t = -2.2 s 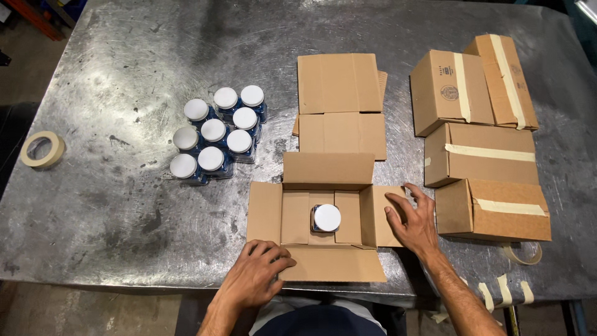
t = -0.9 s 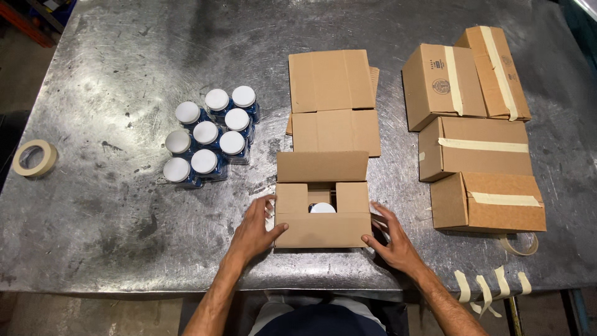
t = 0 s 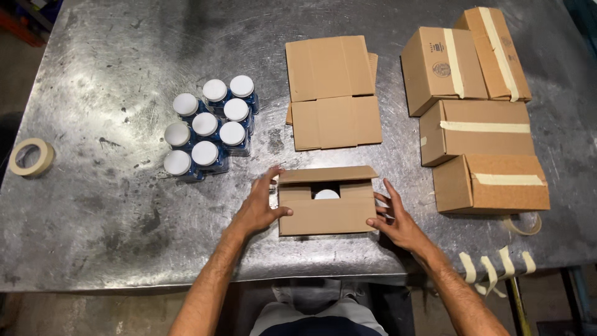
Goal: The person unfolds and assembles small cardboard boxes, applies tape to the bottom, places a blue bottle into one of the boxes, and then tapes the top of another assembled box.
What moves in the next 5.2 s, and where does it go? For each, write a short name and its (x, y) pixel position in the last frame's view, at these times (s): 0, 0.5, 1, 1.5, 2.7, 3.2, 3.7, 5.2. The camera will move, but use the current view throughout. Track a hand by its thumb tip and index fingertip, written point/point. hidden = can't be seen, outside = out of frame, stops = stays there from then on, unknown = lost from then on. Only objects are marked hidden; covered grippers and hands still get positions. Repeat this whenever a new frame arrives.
masking tape strip: (468, 268) (468, 268) (468, 268) (468, 268) (468, 268) (468, 268) (458, 271) (465, 285)
left hand: (292, 215)/(281, 169) (291, 207)/(291, 188) (312, 214)/(304, 193) (315, 214)/(307, 192) (317, 212)/(309, 195) stops
right hand: (369, 222)/(387, 180) (367, 216)/(365, 196) (373, 213)/(369, 195) (383, 214)/(375, 195) (460, 266)/(450, 256) (475, 287)/(466, 278) (472, 299)/(468, 287) (446, 308)/(443, 302)

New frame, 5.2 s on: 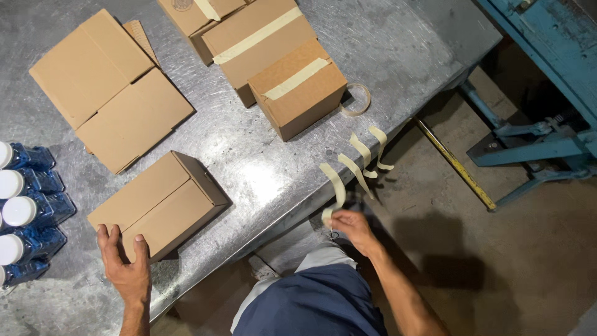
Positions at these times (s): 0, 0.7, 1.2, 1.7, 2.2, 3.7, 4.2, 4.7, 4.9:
masking tape strip: (338, 192) (209, 289) (180, 243) (197, 223) (198, 219) (156, 210) (156, 209) (154, 212) (151, 212)
left hand: (136, 238)/(117, 227) (136, 242)/(111, 232) (137, 243)/(112, 233) (135, 244)/(112, 234) (131, 244)/(103, 235) (115, 242)/(108, 240) (115, 242)/(107, 240) (109, 246)/(113, 247) (107, 251)/(120, 249)
right hand: (329, 224)/(326, 220) (237, 275)/(231, 287) (180, 208)/(175, 205) (191, 181)/(187, 166) (191, 179)/(198, 165) (191, 178)/(190, 173) (195, 173)/(202, 168) (192, 174)/(194, 171) (193, 180)/(191, 177)

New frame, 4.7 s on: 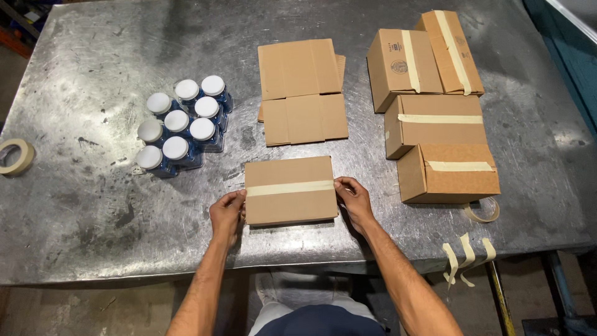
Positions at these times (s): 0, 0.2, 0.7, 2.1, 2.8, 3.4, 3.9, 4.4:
small brown cardboard box: (290, 190) (290, 189) (289, 190) (289, 189) (290, 191) (339, 192) (361, 182) (366, 176)
masking tape strip: (290, 188) (290, 187) (291, 188) (289, 187) (292, 188) (339, 190) (362, 180) (368, 175)
left hand: (245, 191)/(244, 193) (244, 194)/(247, 197) (268, 203)/(263, 189) (276, 212)/(244, 188) (257, 179)/(249, 170) (309, 202)/(299, 193) (337, 195)/(323, 185) (307, 156)/(305, 143)
right hand: (336, 180)/(336, 179) (337, 185)/(334, 182) (329, 195)/(327, 187) (317, 202)/(335, 182) (325, 226)/(325, 226) (353, 216)/(364, 206) (378, 215)/(389, 202) (383, 214)/(395, 209)

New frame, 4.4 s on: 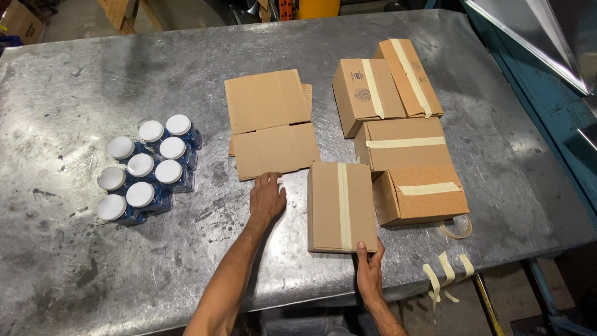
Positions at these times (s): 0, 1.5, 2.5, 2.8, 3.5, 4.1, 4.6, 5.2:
small brown cardboard box: (342, 207) (343, 175) (349, 166) stops
foldable brown cardboard box: (271, 124) (258, 106) (258, 106) (258, 108) (231, 140) (213, 186) (235, 214) (243, 218)
masking tape strip: (344, 206) (342, 172) (350, 164) stops
left hand: (283, 188)/(279, 175) (320, 181)/(308, 169) (251, 152)/(254, 150) (229, 141)/(214, 134) (252, 216)/(236, 172) (228, 228)/(221, 201) (164, 250)/(186, 254) (184, 247)/(166, 237)
right hand: (363, 245)/(374, 236) (360, 205)/(378, 204) (285, 179)/(289, 174) (287, 138)/(303, 126) (248, 177)/(256, 167) (268, 187)/(258, 188) (305, 197)/(307, 188) (309, 203)/(321, 188)

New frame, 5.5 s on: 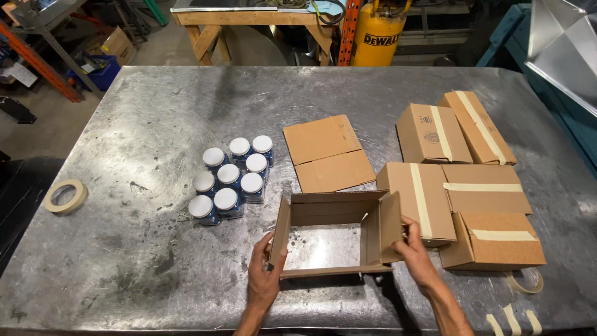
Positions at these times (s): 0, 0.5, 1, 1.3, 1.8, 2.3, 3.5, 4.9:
left hand: (282, 254)/(272, 233) (284, 260)/(269, 237) (288, 250)/(302, 242) (287, 254)/(303, 243) (305, 270)/(291, 221) (300, 221)/(289, 189) (296, 226)/(298, 210) (319, 247)/(323, 225)
right hand: (394, 245)/(398, 218) (384, 256)/(391, 223) (391, 249)/(387, 226) (383, 247)/(388, 223) (383, 235)/(385, 220) (385, 240)/(360, 241) (367, 249)/(365, 221) (371, 240)/(372, 220)

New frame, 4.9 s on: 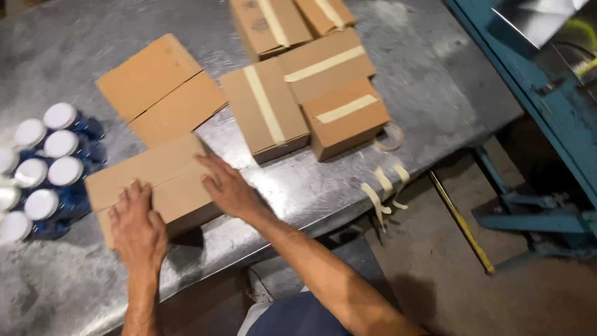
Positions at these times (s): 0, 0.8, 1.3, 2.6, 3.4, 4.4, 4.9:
foldable brown cardboard box: (157, 191) (169, 188) (170, 189) (170, 190) (166, 190) (158, 195) (155, 193)
masking tape strip: (376, 202) (378, 203) (379, 203) (375, 203) (339, 195) (167, 209) (176, 201)
left hand: (153, 211)/(149, 184) (161, 203)/(150, 184) (159, 203)/(150, 183) (161, 203)/(150, 185) (161, 205)/(148, 185) (165, 204)/(152, 185) (159, 205)/(149, 185)
right hand: (202, 178)/(196, 156) (377, 168)/(366, 156) (394, 201)/(380, 202) (382, 222)/(374, 220) (355, 210)/(346, 201) (186, 183)/(177, 170) (198, 166)/(195, 149)

